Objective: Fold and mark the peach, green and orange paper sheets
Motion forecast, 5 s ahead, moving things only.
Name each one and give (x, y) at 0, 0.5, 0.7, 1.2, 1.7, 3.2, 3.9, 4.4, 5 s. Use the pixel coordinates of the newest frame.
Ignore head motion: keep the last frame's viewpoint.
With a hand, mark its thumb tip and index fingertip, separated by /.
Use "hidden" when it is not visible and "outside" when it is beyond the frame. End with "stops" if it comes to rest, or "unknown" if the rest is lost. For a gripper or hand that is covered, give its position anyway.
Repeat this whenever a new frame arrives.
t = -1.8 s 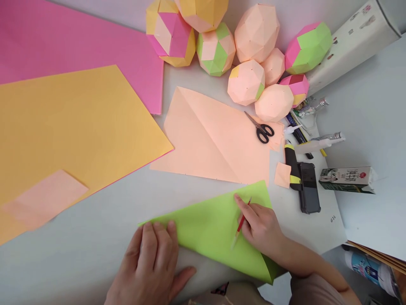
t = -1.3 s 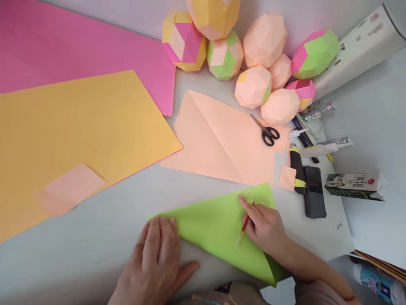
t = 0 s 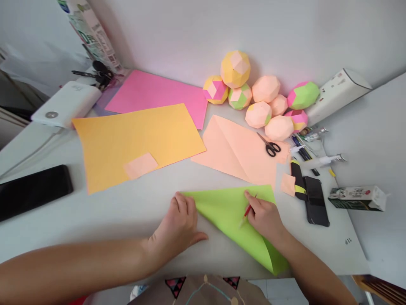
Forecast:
green folded paper sheet: (235, 216) (239, 218) (238, 219) (237, 219) (239, 220) (237, 222) (238, 224) stops
left hand: (205, 232)/(191, 202) (205, 200)/(190, 210) (195, 196)/(194, 204) (216, 205)/(221, 198) (220, 240)/(232, 228) (207, 262)/(214, 222) (202, 232)/(197, 211) (229, 289)/(230, 252) (222, 230)/(220, 224)

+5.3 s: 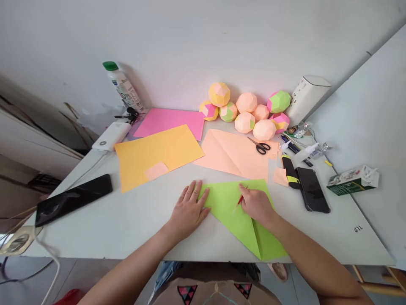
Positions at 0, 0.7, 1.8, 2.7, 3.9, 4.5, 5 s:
green folded paper sheet: (240, 213) (230, 214) (226, 206) (226, 207) (223, 206) stops
red pen: (240, 201) hidden (233, 240) (232, 169) (234, 174) stops
left hand: (209, 206)/(208, 189) (196, 206)/(193, 189) (228, 213)/(224, 189) (228, 230)/(227, 188) stops
right hand: (247, 198)/(239, 185) (214, 192)/(210, 181) (227, 227)/(225, 210) (228, 162)/(224, 170) (222, 173)/(227, 176) stops

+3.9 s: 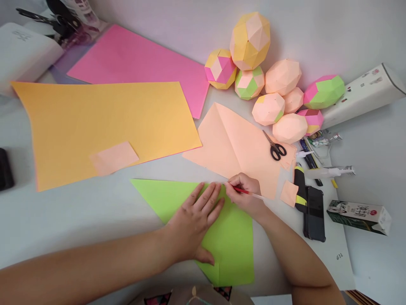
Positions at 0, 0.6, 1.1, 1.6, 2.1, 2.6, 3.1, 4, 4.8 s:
green folded paper sheet: (216, 225) (215, 226) (215, 226) (214, 220) (215, 216) (217, 217) (212, 201) stops
red pen: (243, 191) (243, 191) (243, 192) (261, 188) (251, 181) (251, 182) (261, 238) (242, 269) (242, 269)
left hand: (215, 264)/(224, 200) (215, 264)/(224, 200) (217, 264)/(224, 200) (217, 254)/(222, 194) (213, 246)/(218, 204) (215, 267)/(218, 205) (214, 250)/(214, 190) (216, 253)/(218, 197) (218, 253)/(219, 197)
right hand: (226, 185)/(232, 190) (226, 185)/(232, 190) (226, 185)/(232, 191) (246, 174)/(248, 179) (236, 173)/(242, 179) (236, 174)/(241, 179) (242, 234)/(242, 229) (226, 268)/(230, 273) (226, 268)/(230, 273)

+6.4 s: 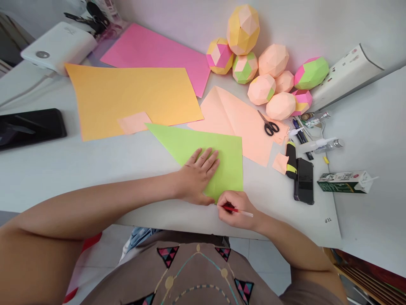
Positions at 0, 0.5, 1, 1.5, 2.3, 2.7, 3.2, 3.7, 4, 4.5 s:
green folded paper sheet: hidden (210, 159) (211, 159) (214, 161) (200, 200) (200, 200) (200, 200) (200, 200) (200, 212) (197, 199)
red pen: (233, 210) (234, 209) (233, 208) (263, 168) (254, 181) (254, 179) (254, 179) (254, 177) (245, 180) (248, 177)
small peach paper rectangle: (134, 123) (134, 123) (134, 123) (134, 123) (134, 123) (136, 123) (130, 122) (188, 162) (188, 167) (181, 163)
right hand: (221, 209)/(224, 211) (221, 208)/(224, 211) (221, 208)/(224, 211) (253, 160)/(251, 162) (244, 170)/(239, 172) (243, 170)/(239, 171) (243, 169)/(239, 171) (244, 167)/(240, 168) (231, 174)/(228, 166) (237, 170)/(235, 162)

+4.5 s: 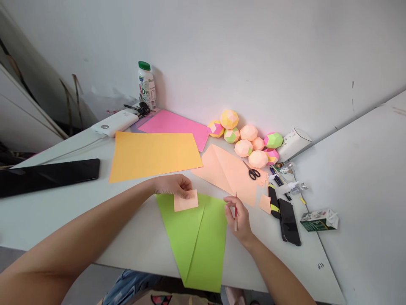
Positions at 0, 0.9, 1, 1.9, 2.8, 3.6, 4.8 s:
green folded paper sheet: (193, 236) (189, 222) (188, 222) (184, 207) stops
red pen: (236, 213) (226, 225) (226, 225) (222, 217) (224, 218) (233, 214) (235, 216)
small peach paper rectangle: (186, 200) (214, 206) (214, 206) (214, 200) stops
left hand: (193, 198)/(187, 196) (211, 221)/(215, 215) (212, 223)/(217, 211) (211, 229)/(219, 202) (212, 227)/(214, 207) stops
right hand: (227, 207)/(225, 200) (220, 219)/(212, 215) (220, 219)/(211, 213) (217, 225)/(212, 209) (219, 219)/(214, 210) (226, 209)/(220, 204) (226, 209)/(222, 209)

